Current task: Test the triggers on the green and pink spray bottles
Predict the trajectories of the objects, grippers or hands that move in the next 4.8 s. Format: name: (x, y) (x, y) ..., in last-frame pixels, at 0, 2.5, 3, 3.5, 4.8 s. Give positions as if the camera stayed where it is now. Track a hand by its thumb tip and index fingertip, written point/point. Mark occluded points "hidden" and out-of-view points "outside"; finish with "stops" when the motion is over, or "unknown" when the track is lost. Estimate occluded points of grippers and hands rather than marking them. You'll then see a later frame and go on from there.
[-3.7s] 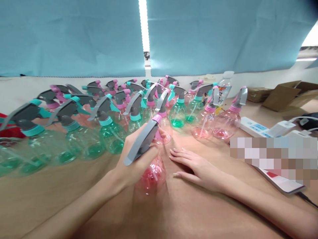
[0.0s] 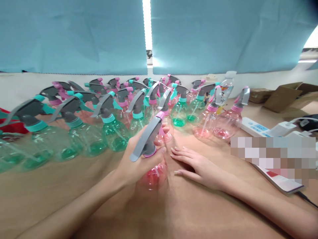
pink spray bottle with grey trigger head: (153, 161) (194, 150) (192, 128) (189, 124) (186, 122)
left hand: (164, 148)/(165, 129) (209, 154)/(193, 125) (189, 155)/(189, 145) (184, 159)/(185, 152) (202, 164)/(202, 161)
right hand: (177, 175)/(169, 156) (198, 166)/(193, 142) (192, 136)/(196, 116) (187, 124)/(194, 120) (204, 110)/(209, 104)

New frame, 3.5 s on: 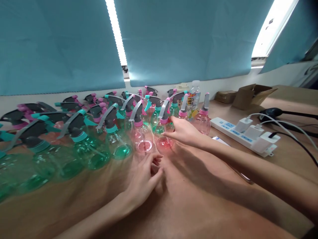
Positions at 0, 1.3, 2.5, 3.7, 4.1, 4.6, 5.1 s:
pink spray bottle with grey trigger head: (182, 115) (182, 123) (128, 190) (121, 184) (128, 179) stops
left hand: (162, 168)/(163, 160) (176, 171)/(177, 167) (136, 164)/(138, 152) (131, 163)/(131, 165) (141, 163)/(144, 152) (145, 163)/(146, 142) (140, 166)/(148, 139)
right hand: (163, 133)/(169, 128) (178, 118)/(183, 112) (122, 225)/(127, 169) (163, 188)/(156, 163) (162, 186)/(156, 163) stops

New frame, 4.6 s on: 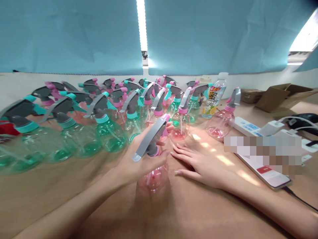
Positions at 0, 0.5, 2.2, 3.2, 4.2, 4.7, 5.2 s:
left hand: (167, 150)/(169, 130) (163, 152)/(170, 128) (163, 152)/(169, 137) (163, 150)/(168, 134) (162, 151)/(169, 134) unknown

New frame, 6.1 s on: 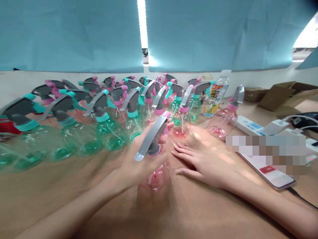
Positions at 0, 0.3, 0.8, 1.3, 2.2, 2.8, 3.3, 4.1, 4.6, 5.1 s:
pink spray bottle with grey trigger head: (156, 160) (156, 160) (156, 163) (155, 163) (156, 160) (157, 161) (156, 163) (168, 169) (211, 160) (215, 126)
left hand: (164, 151)/(171, 127) (165, 150)/(171, 124) (162, 152)/(165, 143) (162, 152)/(165, 145) (165, 149)/(169, 138) (163, 151)/(166, 141) (162, 151)/(167, 146) (180, 151)/(180, 139) (236, 156)/(219, 114) (194, 159)/(193, 143)
right hand: (178, 173)/(171, 153) (178, 173)/(173, 153) (179, 173)/(172, 153) (179, 174)/(172, 152) (178, 174)/(171, 152) (179, 173)/(172, 152) (179, 173)/(172, 152) (187, 191)/(175, 158) (205, 173)/(206, 146) (210, 129)/(209, 120)

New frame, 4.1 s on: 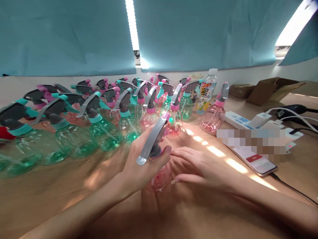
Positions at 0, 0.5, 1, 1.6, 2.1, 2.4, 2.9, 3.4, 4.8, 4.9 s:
pink spray bottle with grey trigger head: (158, 163) (198, 153) (204, 122) (195, 115) stops
pink spray bottle with grey trigger head: (214, 115) (214, 115) (214, 115) (214, 115) (214, 115) (211, 113) (222, 122) (148, 164) (127, 173) (128, 172)
left hand: (169, 145)/(169, 135) (219, 147)/(204, 110) (183, 153)/(182, 138) (184, 135)/(186, 123) (191, 136)/(192, 127) (201, 138)/(200, 130) (201, 134)/(196, 130) (160, 152)/(150, 111) (126, 157)/(132, 154) (126, 158)/(132, 155)
right hand: (177, 182)/(166, 153) (193, 165)/(194, 141) (199, 125)/(199, 117) (192, 118)/(194, 107) (223, 103)/(224, 105) (213, 100)/(213, 98) (221, 106)/(219, 103) (146, 157)/(148, 154) (161, 185)/(153, 154) (161, 185)/(153, 154)

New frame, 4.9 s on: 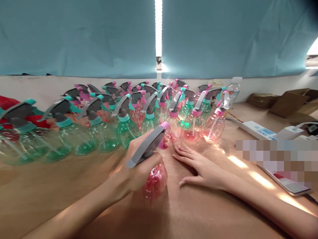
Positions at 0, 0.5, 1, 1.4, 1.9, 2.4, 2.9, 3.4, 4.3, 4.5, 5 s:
pink spray bottle with grey trigger head: (153, 169) (155, 167) (156, 165) (156, 165) (156, 167) (155, 165) (155, 163) (155, 164) (155, 163) (155, 164) (153, 165)
left hand: (157, 155)/(163, 154) (162, 155)/(164, 146) (163, 152)/(168, 143) (163, 152)/(168, 140) (160, 152)/(157, 155) (160, 149)/(157, 151) (159, 150)/(156, 149) (157, 149)/(156, 150) (159, 151)/(154, 150) (158, 152)/(155, 151) (159, 151)/(159, 150)
right hand: (181, 186)/(172, 155) (180, 177)/(173, 156) stops

